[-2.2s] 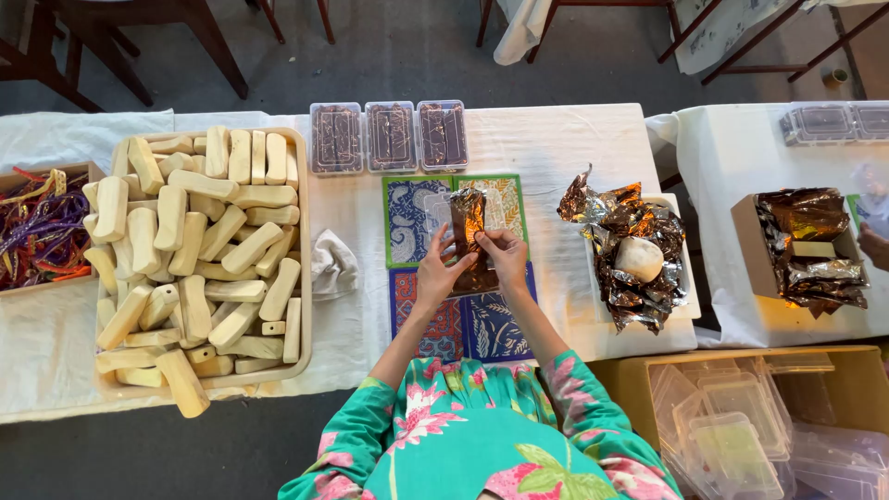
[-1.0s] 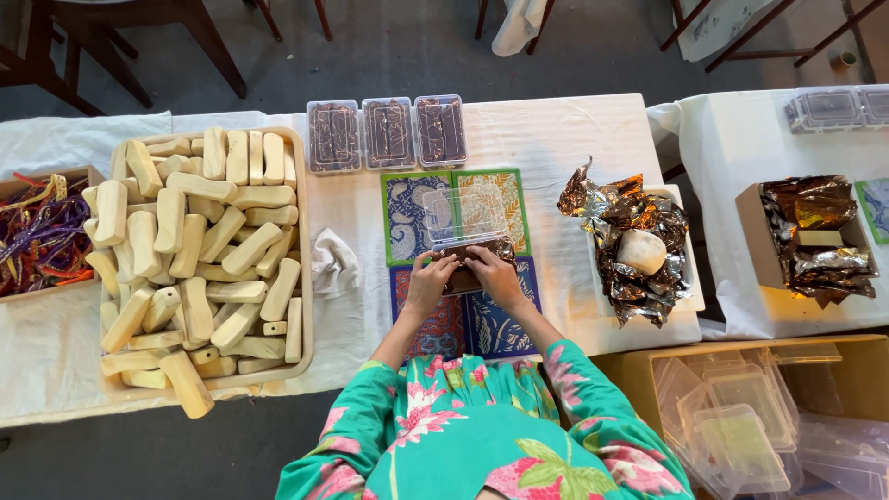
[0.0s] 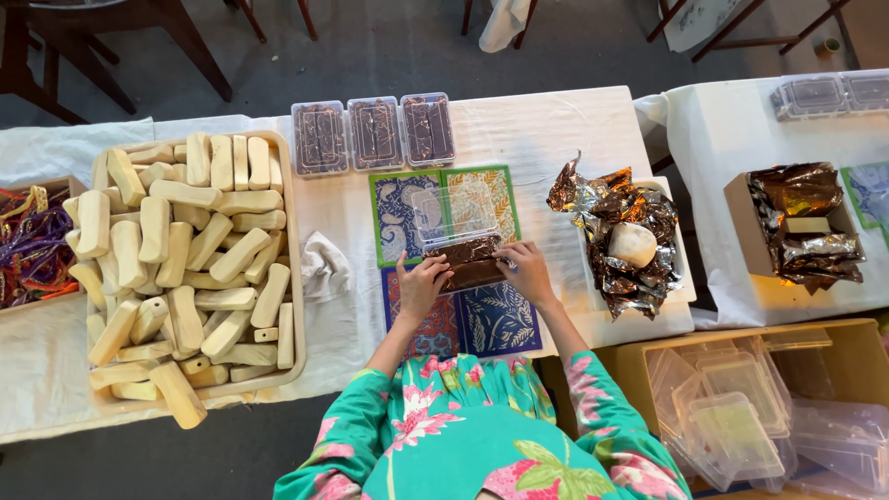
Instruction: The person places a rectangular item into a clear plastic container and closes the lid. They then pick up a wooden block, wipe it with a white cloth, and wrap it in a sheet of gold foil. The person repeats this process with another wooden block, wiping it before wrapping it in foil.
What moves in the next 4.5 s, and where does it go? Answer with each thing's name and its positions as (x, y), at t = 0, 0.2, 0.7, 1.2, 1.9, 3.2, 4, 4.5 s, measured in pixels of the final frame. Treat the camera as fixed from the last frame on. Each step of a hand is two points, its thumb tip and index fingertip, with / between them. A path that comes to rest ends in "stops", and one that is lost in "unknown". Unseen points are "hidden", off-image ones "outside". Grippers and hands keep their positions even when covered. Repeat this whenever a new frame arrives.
clear plastic container with hinged lid: (463, 247) (463, 247) (461, 247) (462, 246) (464, 251) (465, 263) (455, 267) (453, 266)
left hand: (450, 272)/(447, 267) (448, 269)/(448, 263) (445, 269)/(448, 265) (460, 280)/(456, 270) (450, 272)/(451, 264) (436, 282)/(432, 276) (413, 263)/(413, 258) (419, 255)/(419, 258)
right hand: (498, 263)/(495, 254) (494, 264)/(494, 260) (467, 287)/(468, 269) (478, 276)/(474, 265) (486, 241)/(493, 210) (495, 253)/(495, 242) (484, 260)/(487, 236) (482, 260)/(488, 233)

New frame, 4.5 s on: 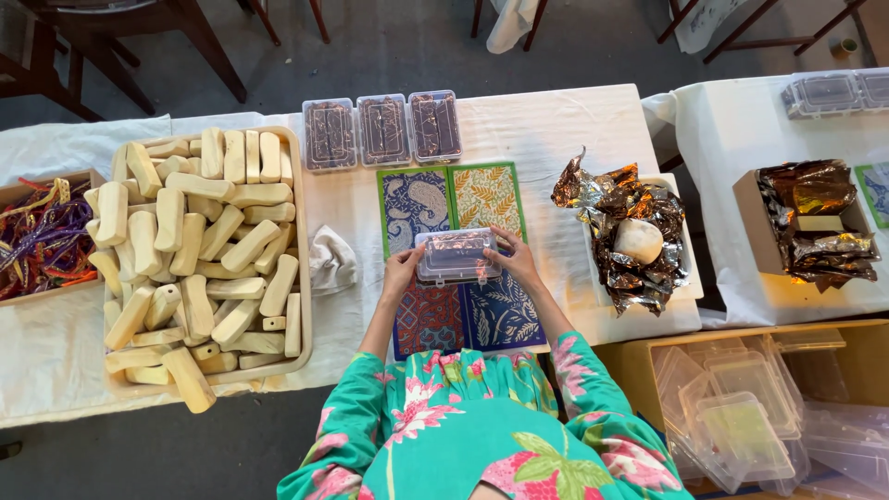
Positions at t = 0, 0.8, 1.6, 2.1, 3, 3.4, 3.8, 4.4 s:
left hand: (422, 247)/(422, 250) (416, 273)/(397, 256) (424, 266)/(413, 258) (439, 283)/(401, 243) (426, 254)/(405, 246) (414, 259)/(405, 259) (424, 275)/(417, 266) (424, 262)/(410, 236)
right hand: (484, 251)/(491, 225) (481, 251)/(488, 226) (480, 257)/(488, 227) (470, 297)/(482, 230) (481, 256)/(483, 239) (491, 257)/(483, 236) stops

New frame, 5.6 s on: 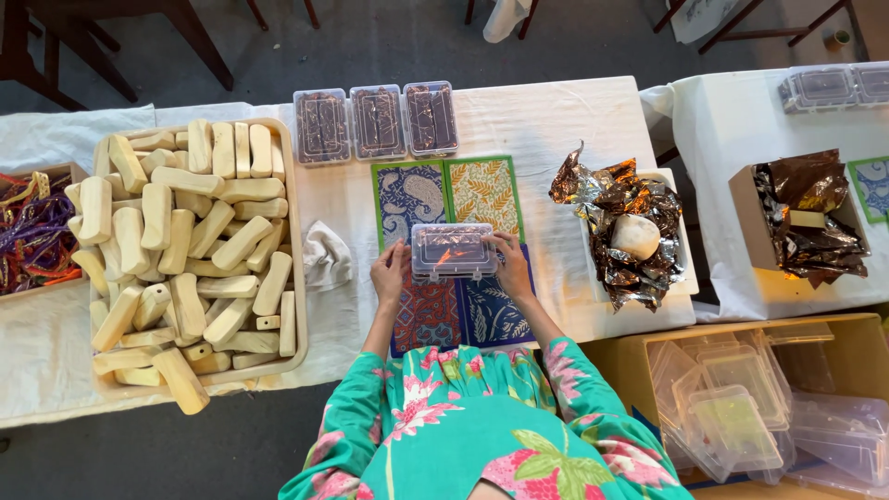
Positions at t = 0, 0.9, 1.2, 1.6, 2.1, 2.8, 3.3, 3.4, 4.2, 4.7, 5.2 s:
clear plastic container with hinged lid: (453, 251) (451, 249) (451, 247) (452, 247) (454, 247) (453, 254) (445, 254) (447, 254) (479, 248) (469, 246) (461, 238)
white wiping cloth: (326, 257) (326, 257) (326, 257) (326, 257) (326, 257) (458, 235) (465, 240) (463, 233) (468, 229) (481, 219) (489, 198)
left hand: (400, 244)/(402, 237) (427, 276)/(437, 257) (442, 291)/(438, 257) (439, 279)/(438, 257) (443, 287)/(435, 255) (463, 266)/(462, 251) (429, 272)/(411, 258) (426, 269)/(411, 256) (449, 239)/(454, 245) (457, 247)/(438, 247) (426, 231)/(429, 228)
right hand: (491, 252)/(484, 234) (474, 280)/(469, 252) (474, 279)/(468, 251) (474, 276)/(467, 250) (469, 287)/(470, 250) (465, 241)/(456, 233) (465, 260)/(458, 235) (459, 254)/(455, 227) (463, 246)/(465, 219) (479, 226)/(483, 209) (506, 199)/(492, 197)

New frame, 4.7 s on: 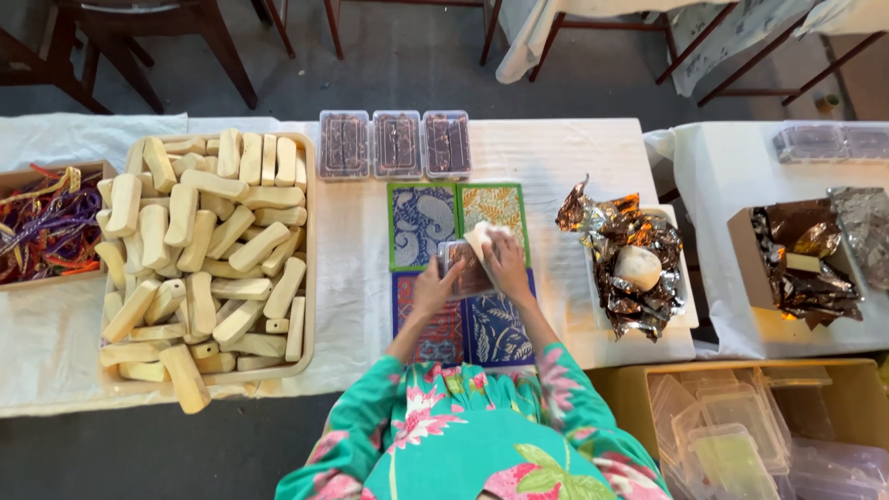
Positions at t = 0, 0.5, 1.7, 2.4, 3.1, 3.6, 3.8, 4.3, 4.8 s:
clear plastic container with hinged lid: (474, 265) (467, 255) (456, 236) (467, 252) (442, 228) (472, 271) (472, 268) (455, 249) (473, 245)
gold foil-wrapped rectangular item: (471, 268) (467, 255) (454, 228) (466, 254) (442, 228) (472, 271) (472, 268) (452, 251) (473, 245)
white wiping cloth: (486, 239) (496, 219) (463, 253) (496, 233) (494, 244) (514, 233) (516, 221) (474, 246) (515, 237)
left hand: (462, 264)/(443, 264) (434, 245)/(438, 242) (421, 231)/(443, 225) (442, 235)/(454, 232) (416, 239)/(425, 227) (448, 245)/(453, 237) (445, 239)/(451, 243) (412, 240)/(421, 244) (429, 247)/(439, 252)
right hand: (484, 246)/(488, 230) (512, 221)/(498, 219) (452, 275)/(457, 242) (492, 243)/(504, 223) (501, 252)/(497, 233) (514, 246)/(510, 231) (511, 237)/(528, 216) (468, 274)/(480, 240) (514, 244)/(514, 240)

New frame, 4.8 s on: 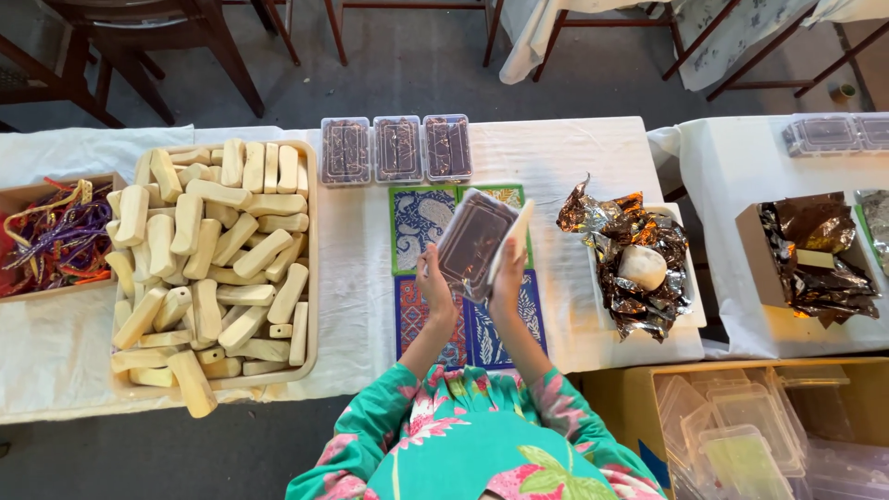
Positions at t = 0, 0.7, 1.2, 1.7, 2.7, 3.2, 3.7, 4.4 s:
clear plastic container with hinged lid: (474, 244) (475, 253) (455, 253) (472, 250) (474, 232) (505, 152) (504, 146) (498, 142)
gold foil-wrapped rectangular item: (474, 244) (475, 253) (455, 253) (472, 250) (474, 232) (505, 152) (504, 146) (498, 142)
white wiping cloth: (517, 236) (518, 262) (524, 272) (451, 311) (347, 289) stops
left hand: (429, 248)/(439, 252) (463, 257)/(460, 253) (437, 255)/(441, 251) (436, 257)/(451, 259) (459, 252)/(441, 230) (445, 264)/(446, 254) (427, 280)/(431, 276) (424, 286)/(427, 281)
right hand: (515, 242)/(515, 238) (523, 267)/(510, 274) (543, 268)/(534, 261) (503, 265)/(474, 267) (498, 256)/(485, 261) (517, 179)/(514, 180) (526, 164)/(528, 165) (518, 166)/(525, 166)

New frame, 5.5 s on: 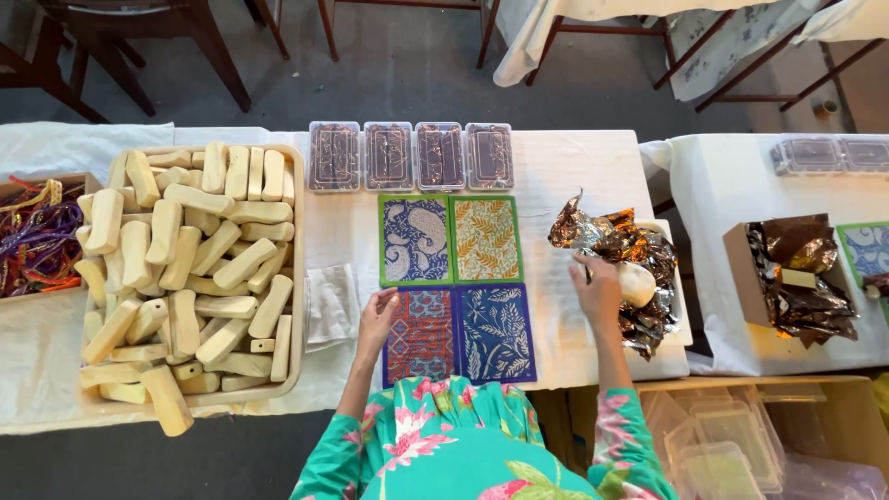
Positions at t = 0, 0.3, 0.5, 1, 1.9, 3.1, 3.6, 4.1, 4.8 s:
white wiping cloth: (331, 307) (331, 307) (331, 307) (331, 307) (331, 307) (331, 307) (331, 307) (340, 294) (489, 261)
pale wooden block: (271, 306) (271, 306) (281, 292) (288, 257) (458, 273) (460, 276) stops
pale wooden block with end hole: (263, 346) (263, 346) (263, 346) (263, 346) hidden (256, 335) (466, 279) (487, 267) (485, 267)
left hand: (396, 297)/(395, 290) (283, 276)/(272, 252) (287, 277)/(268, 266) (305, 262)/(286, 255) (291, 317)/(280, 304) (281, 328)/(271, 323) (437, 306)/(428, 292) (363, 304)/(358, 292) (445, 310)/(447, 301)
right hand: (575, 263)/(580, 254) (545, 284)/(550, 271) (515, 289)/(516, 276) (454, 303)/(452, 290) (452, 307)/(464, 264) (449, 304)/(465, 267) (474, 274)/(472, 269) (483, 278)/(495, 257) (497, 261)/(498, 241)

